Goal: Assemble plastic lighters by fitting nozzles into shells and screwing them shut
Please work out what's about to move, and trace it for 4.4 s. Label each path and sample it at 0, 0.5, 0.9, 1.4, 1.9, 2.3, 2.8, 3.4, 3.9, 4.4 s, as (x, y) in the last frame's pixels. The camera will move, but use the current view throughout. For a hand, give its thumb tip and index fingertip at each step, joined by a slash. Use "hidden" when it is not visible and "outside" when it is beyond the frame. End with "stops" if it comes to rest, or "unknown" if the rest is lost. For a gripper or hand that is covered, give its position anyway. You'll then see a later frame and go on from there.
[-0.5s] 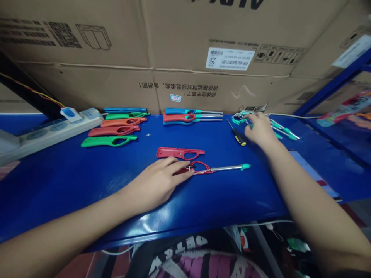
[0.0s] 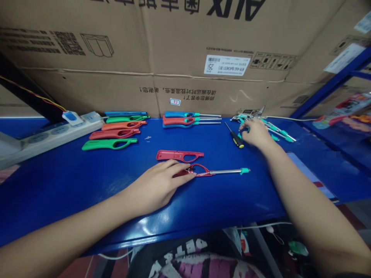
red lighter shell with metal nozzle: (197, 171) (196, 171) (195, 171) (194, 171) (193, 171) (189, 173) (188, 177) stops
teal plastic trigger: (246, 130) (244, 139) (215, 145) (208, 152) (207, 151) (204, 160) (196, 169) (196, 171) stops
left hand: (177, 182)/(197, 175) (182, 179)/(194, 174) (182, 174)/(191, 170) (184, 176)/(189, 170) (183, 176)/(188, 170) (182, 178)/(189, 171) (182, 183)/(193, 172) stops
right hand: (244, 132)/(238, 130) (251, 140)/(247, 139) (221, 141)/(221, 145) (213, 151)/(211, 148) (208, 153)/(217, 153) (209, 163)/(211, 164) (205, 170)/(205, 173) (204, 174)/(205, 177) (216, 172)/(205, 176) (207, 172)/(205, 177)

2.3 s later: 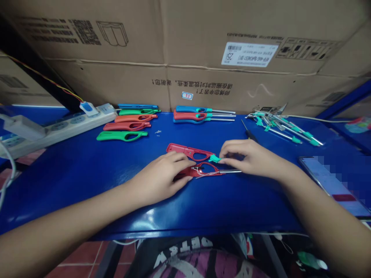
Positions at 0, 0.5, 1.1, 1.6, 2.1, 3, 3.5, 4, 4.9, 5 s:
teal plastic trigger: (214, 158) (206, 167) (205, 170) (207, 170) (204, 171) (204, 172) stops
right hand: (220, 162)/(222, 163) (215, 169)/(215, 172) (215, 173)/(215, 176) (227, 172)/(215, 175) (218, 171)/(214, 177) (212, 176)/(216, 179) (214, 175)/(216, 178) (213, 176)/(213, 178) (210, 176)/(207, 167) (210, 176)/(204, 164)

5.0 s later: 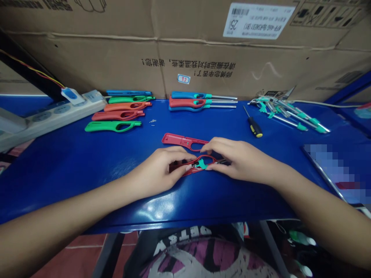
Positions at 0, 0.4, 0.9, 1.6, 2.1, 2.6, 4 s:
red lighter shell with metal nozzle: (195, 167) (196, 165) (197, 163) (197, 163) (200, 161) (201, 161) (190, 162)
left hand: (190, 166)/(200, 160) (191, 166)/(205, 161) (190, 165)/(203, 158) (184, 169)/(191, 163) (187, 166)/(195, 161) (187, 168)/(196, 161) (193, 148)/(191, 159)
right hand: (209, 167)/(202, 155) (206, 164)/(202, 160) (211, 146)/(208, 141) (269, 112)/(271, 105) (265, 113)/(263, 112) (273, 105)/(266, 104) (205, 167)/(202, 164)

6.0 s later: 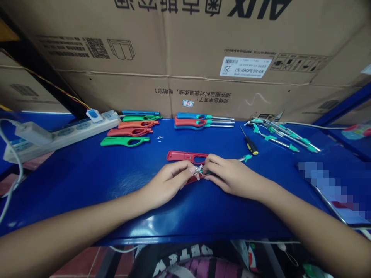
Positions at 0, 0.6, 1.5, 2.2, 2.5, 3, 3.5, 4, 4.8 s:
right hand: (207, 176)/(206, 175) (207, 173)/(206, 172) (207, 176)/(207, 175) (212, 174)/(209, 176) (208, 177)/(207, 176) (206, 178)/(208, 175) (211, 178)/(211, 178) (208, 178)/(209, 177) (207, 171)/(211, 169)

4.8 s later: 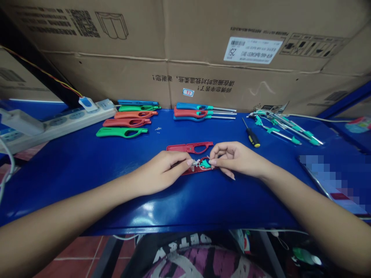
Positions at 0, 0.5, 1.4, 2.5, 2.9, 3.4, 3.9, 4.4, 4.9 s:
left hand: (194, 161)/(187, 174) (195, 164)/(191, 178) (199, 165)/(190, 181) (199, 165)/(197, 178) (200, 166)/(197, 179) (200, 167)/(200, 177) (201, 166)/(202, 177) (201, 165)/(196, 176) (201, 164)/(192, 178)
right hand: (208, 163)/(212, 161) (205, 169)/(206, 172) (206, 170)/(206, 171) (207, 170)/(207, 171) (205, 170)/(206, 171) (205, 169)/(206, 171) (204, 170)/(206, 171) (205, 159)/(207, 161) (203, 163)/(205, 162)

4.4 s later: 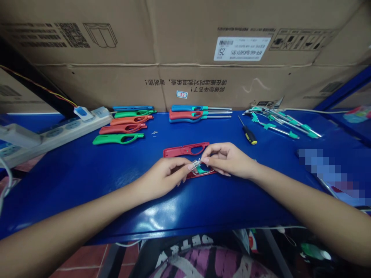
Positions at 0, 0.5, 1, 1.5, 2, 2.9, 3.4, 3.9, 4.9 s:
small silver metal part: (195, 164) (196, 164) (196, 165) (192, 168) (187, 173) (191, 172) stops
left hand: (197, 167)/(194, 178) (197, 166)/(189, 180) (196, 167)/(196, 177) (191, 169)/(190, 170) (187, 171)/(188, 175) (188, 176)/(189, 175) (188, 177)/(188, 177) (188, 175)/(189, 175) (186, 173)/(188, 172)
right hand: (201, 160)/(204, 162) (199, 164)/(201, 163) (199, 161)/(199, 162) (202, 153)/(198, 156) (202, 154)/(198, 156) (202, 154)/(199, 156) (202, 154)/(200, 156) (201, 157)/(199, 159) (208, 174)/(207, 176)

